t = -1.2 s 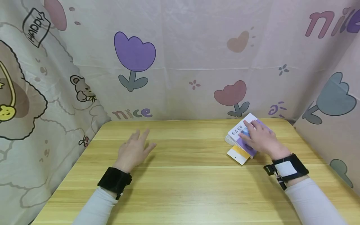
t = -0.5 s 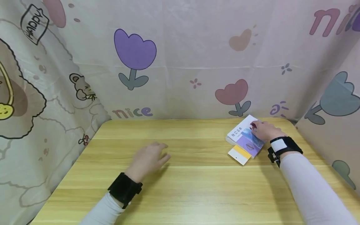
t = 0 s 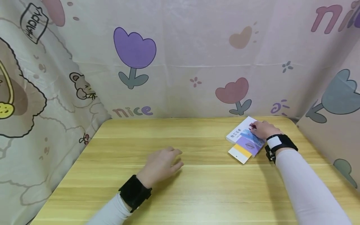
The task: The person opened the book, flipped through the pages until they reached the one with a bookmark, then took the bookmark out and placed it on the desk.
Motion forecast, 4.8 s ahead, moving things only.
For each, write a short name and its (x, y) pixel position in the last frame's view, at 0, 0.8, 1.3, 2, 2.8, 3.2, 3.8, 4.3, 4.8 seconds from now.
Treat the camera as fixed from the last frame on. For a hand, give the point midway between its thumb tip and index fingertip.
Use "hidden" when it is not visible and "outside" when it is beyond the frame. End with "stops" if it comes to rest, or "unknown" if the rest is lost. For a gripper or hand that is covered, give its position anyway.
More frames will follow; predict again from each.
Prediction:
purple and white paperback book: (247, 136) (237, 138) (223, 143) (205, 147) (190, 156) (191, 158) (193, 160) (193, 164) (196, 167)
left hand: (178, 161) (189, 165) (192, 167) (185, 169) (179, 173) (177, 175) (169, 165) (173, 159) (177, 160)
right hand: (250, 128) (241, 133) (228, 136) (212, 141) (198, 151) (199, 150) (206, 156) (210, 169) (210, 186)

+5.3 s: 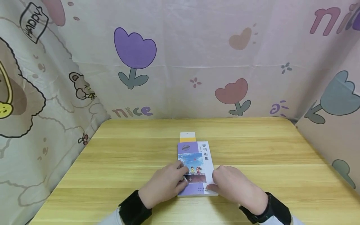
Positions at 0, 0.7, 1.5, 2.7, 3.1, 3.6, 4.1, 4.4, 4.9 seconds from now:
purple and white paperback book: (196, 168) (201, 168) (208, 168) (210, 165) (210, 166) (209, 166) (208, 166) (206, 166) (205, 166)
left hand: (185, 180) (192, 190) (200, 190) (200, 182) (198, 170) (193, 156) (187, 151) (184, 151) (183, 151)
right hand: (209, 189) (216, 190) (221, 179) (222, 171) (219, 161) (206, 159) (194, 160) (190, 162) (191, 157)

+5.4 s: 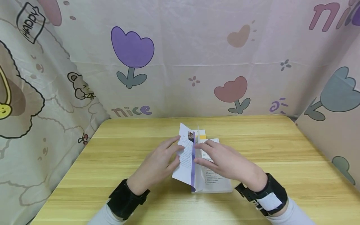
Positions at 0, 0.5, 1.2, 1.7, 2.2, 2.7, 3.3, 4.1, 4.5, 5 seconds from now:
left hand: (178, 155) (171, 157) (171, 161) (173, 163) (173, 166) (173, 166) (173, 166) (170, 166) stops
right hand: (192, 156) (207, 154) (214, 160) (215, 159) (211, 142) (210, 141) (209, 136) (203, 143) (199, 148) (193, 152)

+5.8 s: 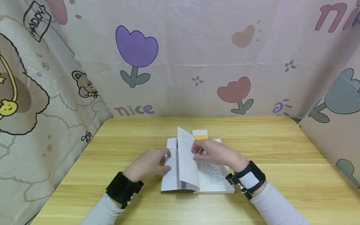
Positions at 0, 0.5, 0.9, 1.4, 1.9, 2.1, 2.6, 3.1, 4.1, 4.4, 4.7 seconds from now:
left hand: (166, 166) (162, 169) (161, 167) (159, 161) (170, 161) (173, 163) (176, 169) (175, 171) stops
right hand: (190, 159) (187, 161) (185, 163) (184, 164) (184, 163) (183, 164) (183, 164) (184, 163) (204, 150) (208, 147) (211, 145)

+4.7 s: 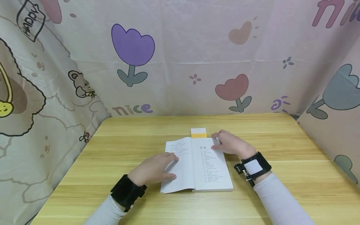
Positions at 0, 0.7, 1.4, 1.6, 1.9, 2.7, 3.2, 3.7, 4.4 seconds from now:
right hand: (209, 143) (209, 144) (209, 140) (209, 139) (209, 138) (209, 136) (210, 134) (210, 138) (206, 145)

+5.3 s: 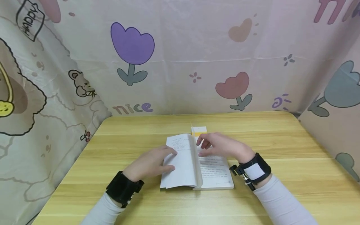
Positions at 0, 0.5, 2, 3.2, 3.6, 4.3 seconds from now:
left hand: (171, 163) (169, 152) (172, 151) (178, 164) (181, 165) (181, 169)
right hand: (196, 152) (191, 156) (180, 159) (191, 153) (206, 145) (212, 143)

